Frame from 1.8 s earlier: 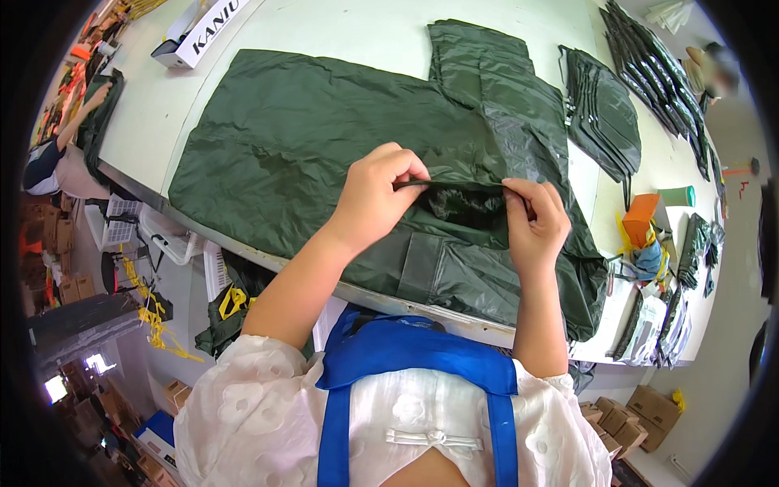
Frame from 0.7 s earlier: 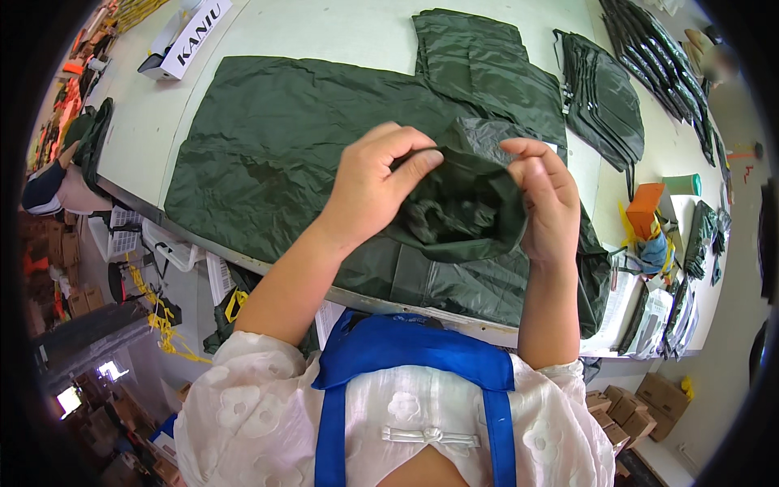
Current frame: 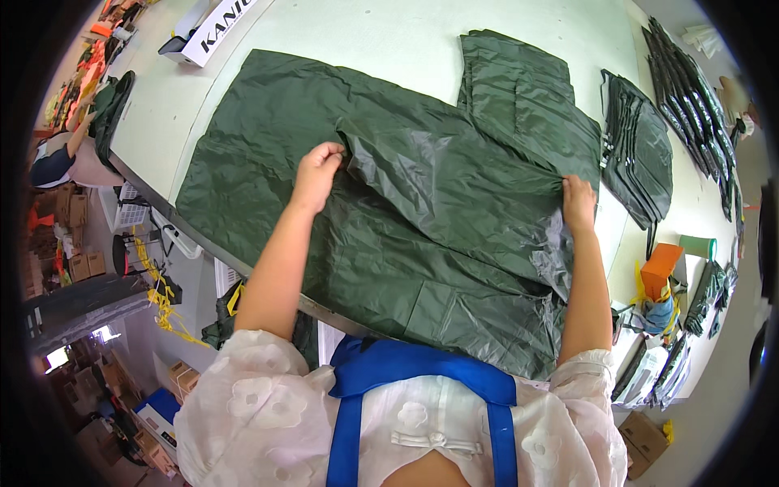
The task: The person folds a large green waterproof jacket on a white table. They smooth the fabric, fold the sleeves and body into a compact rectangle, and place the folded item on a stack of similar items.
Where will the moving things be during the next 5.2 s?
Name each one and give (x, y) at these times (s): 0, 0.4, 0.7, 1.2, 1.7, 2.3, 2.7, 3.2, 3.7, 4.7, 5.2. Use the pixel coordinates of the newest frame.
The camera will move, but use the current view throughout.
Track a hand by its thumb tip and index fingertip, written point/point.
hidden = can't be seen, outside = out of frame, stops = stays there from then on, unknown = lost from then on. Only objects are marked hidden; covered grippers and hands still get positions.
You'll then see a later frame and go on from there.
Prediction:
large green waterproof jacket: (396, 207) (393, 210) (396, 215) (400, 224) (388, 251) (403, 255) (400, 257) (375, 227) stops
left hand: (334, 158)/(339, 151) (332, 134)/(337, 139) (339, 102)/(331, 100) (376, 97)/(396, 80) (294, 201)/(290, 202) (342, 275)/(347, 244) (340, 270)/(343, 239) (346, 275)/(349, 244) (286, 250)/(264, 225) (241, 147)/(231, 131) (237, 170)/(226, 153)
right hand: (567, 181)/(567, 178) (564, 176)/(569, 181) (564, 176)/(569, 181) (564, 190)/(569, 182) (546, 338)/(549, 330) (588, 324)/(597, 298) (604, 312)/(606, 303) (551, 318)/(566, 272) (416, 290)/(420, 258) (427, 300)/(431, 267) (422, 295)/(426, 265)

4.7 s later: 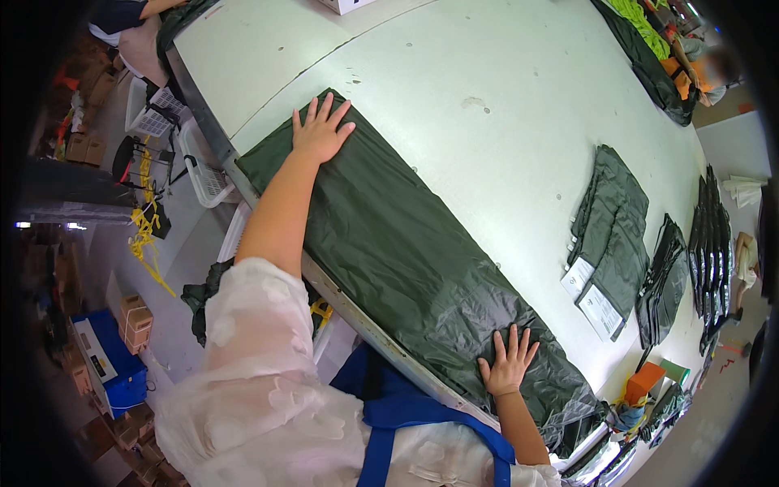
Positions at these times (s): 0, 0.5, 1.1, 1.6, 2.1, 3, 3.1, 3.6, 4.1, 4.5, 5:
large green waterproof jacket: (408, 256) (408, 256) (402, 245) (416, 257) (426, 256) (431, 269) (434, 269) (429, 255) (427, 251) (457, 260) (514, 323)
left hand: (354, 128)/(348, 103) (336, 150)/(329, 123) (286, 152)/(282, 141) (307, 173)/(320, 148) (349, 228)/(359, 198) (362, 247)/(359, 209) (367, 250)/(363, 211) (432, 329)/(448, 297) (464, 331)/(480, 317) (469, 351)/(487, 325) (502, 345)/(516, 315)
right hand: (479, 359)/(496, 333) (479, 356)/(496, 331) (306, 195)/(307, 173) (357, 117)/(365, 130) (381, 170)/(394, 162) (363, 174)/(369, 159) (346, 177)/(362, 174) (342, 163)/(363, 169) (350, 162)/(357, 175) (425, 177)/(431, 202) (604, 433)/(603, 423)

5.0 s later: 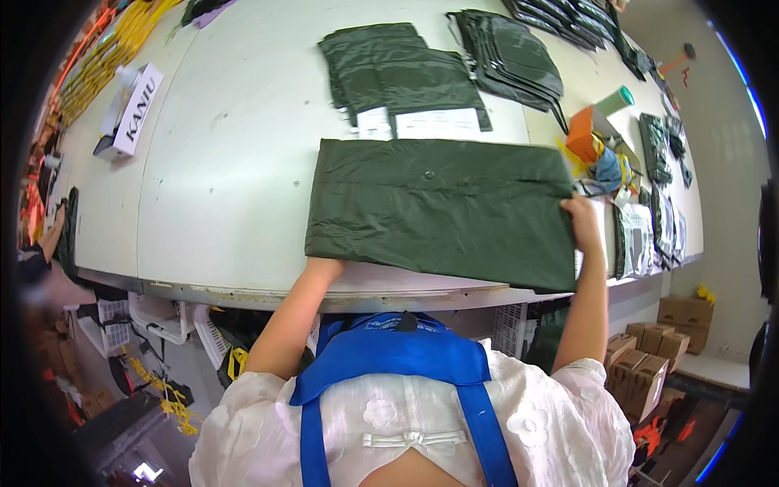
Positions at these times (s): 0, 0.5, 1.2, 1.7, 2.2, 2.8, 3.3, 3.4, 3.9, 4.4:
large green waterproof jacket: (441, 209) (453, 215) (443, 221) (433, 231) (486, 236) (491, 237) (489, 235) (489, 237) (480, 231) (444, 232)
left hand: (361, 228)/(349, 199) (375, 234)/(356, 205) (357, 234)/(338, 213) (374, 294)/(370, 273) (549, 203)/(540, 183) (537, 205)/(542, 199) (526, 202)/(536, 192) (524, 202)/(534, 194) (461, 189)/(466, 159) (348, 169)/(339, 165)
right hand: (563, 202)/(554, 196) (553, 224)/(545, 214) (548, 229)/(543, 224) (542, 236)/(539, 233) (512, 303)/(534, 277) (529, 292)/(534, 282) (530, 289)/(535, 280) (533, 289)/(544, 280) (539, 286)/(542, 283) (576, 244)/(579, 232)

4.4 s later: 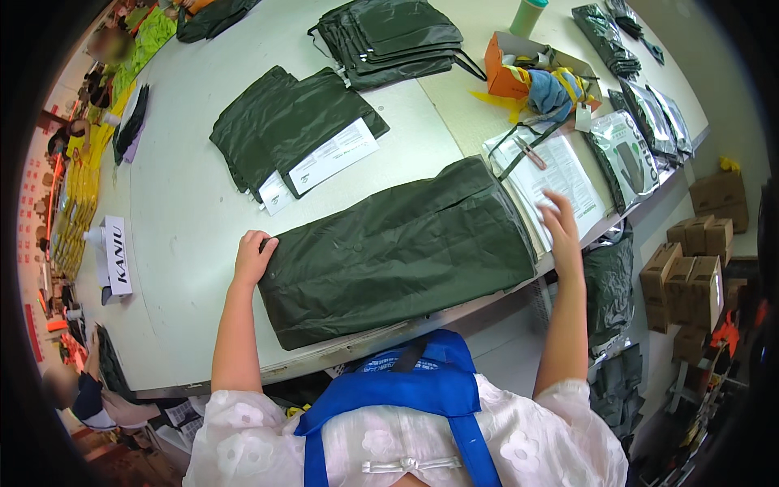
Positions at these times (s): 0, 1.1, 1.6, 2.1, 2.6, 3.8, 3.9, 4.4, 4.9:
large green waterproof jacket: (396, 253) (388, 264) (387, 270) (403, 266) (410, 265) (407, 267) (408, 269) (392, 275) (387, 275)
left hand: (275, 241)/(268, 239) (306, 322)/(279, 303) (278, 256)/(278, 264) (343, 339)/(329, 313) (342, 340)/(322, 316) (344, 336)/(325, 313) (344, 335)/(326, 311) (334, 323)/(314, 298) (302, 303)/(278, 288)
right hand: (540, 211)/(541, 193) (510, 192)/(516, 191) (499, 168)/(509, 174) (544, 183)/(544, 174) (541, 260)/(542, 239) (469, 145)/(482, 139) (470, 151)/(481, 146) (491, 189)/(499, 164) (493, 183)/(509, 154)

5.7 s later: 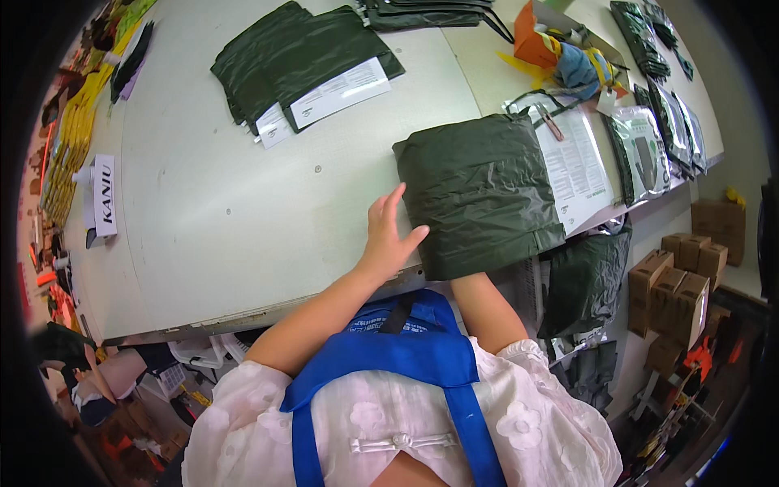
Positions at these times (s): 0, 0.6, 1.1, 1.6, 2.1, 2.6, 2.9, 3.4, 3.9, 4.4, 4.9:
large green waterproof jacket: (477, 195) (479, 191) (398, 182) (389, 185) (387, 181) (367, 184) (366, 181) (356, 183) (360, 195) (354, 211) (338, 216)
thin green fabric strap: (542, 107) (542, 107) (528, 132) (532, 130) (532, 130) (528, 138) (528, 139) (535, 156) stops
left hand: (420, 229)/(401, 182) (435, 246)/(402, 198) (342, 224)/(368, 217) (342, 218)/(350, 207) (343, 220)/(354, 213) (310, 212)/(337, 211) (300, 204)/(326, 204) (305, 224)/(327, 221) (332, 238)/(324, 228) (373, 261)/(366, 249) (385, 261)/(389, 260)
right hand: (458, 197)/(432, 181) (571, 233)/(563, 228) (434, 235)/(439, 229) (498, 175)/(488, 161) (484, 158)/(478, 147) (489, 150)/(487, 125) (488, 186)/(489, 182) (429, 149)/(420, 163) (409, 195)/(411, 195) (419, 203)/(408, 178) (393, 245)/(378, 195)

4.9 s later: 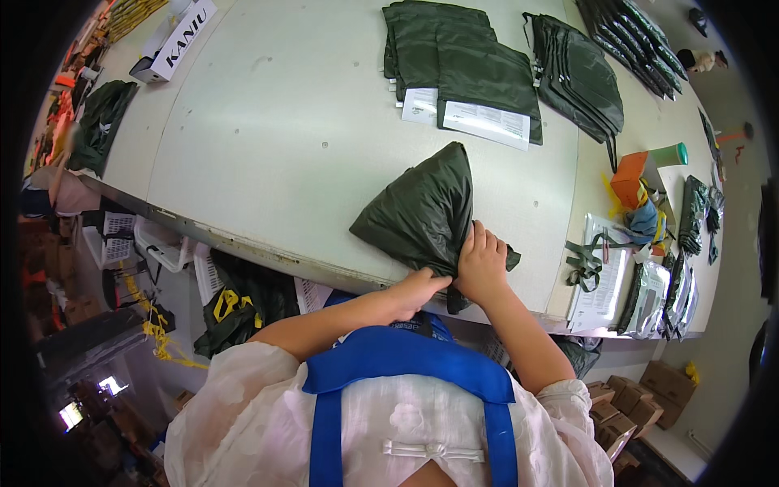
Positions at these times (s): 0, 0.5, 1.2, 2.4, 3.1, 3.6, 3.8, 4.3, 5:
large green waterproof jacket: (428, 219) (405, 290) (443, 268) (473, 215) (435, 223) (440, 223) (443, 234) (439, 280) (451, 246)
green storage pouch with paper insert: (487, 91) (487, 91) (493, 92) (356, 177) (367, 142) (383, 149) (378, 151) (406, 161) (470, 167)
left hand: (453, 281)/(445, 280) (375, 259)/(381, 251) (456, 111)/(444, 97) (366, 237)/(366, 212) (368, 229)/(381, 204) (377, 217)/(379, 210) (410, 233)/(410, 221) (459, 234)/(462, 232) (407, 231)/(418, 199)
right hand: (457, 270)/(475, 225) (466, 322)/(453, 282) (488, 328)/(487, 299) (477, 264)/(487, 242) (471, 270)/(472, 234) (451, 268)/(460, 241) (450, 267)/(457, 236) (459, 258)/(463, 226) (468, 226)/(472, 213)

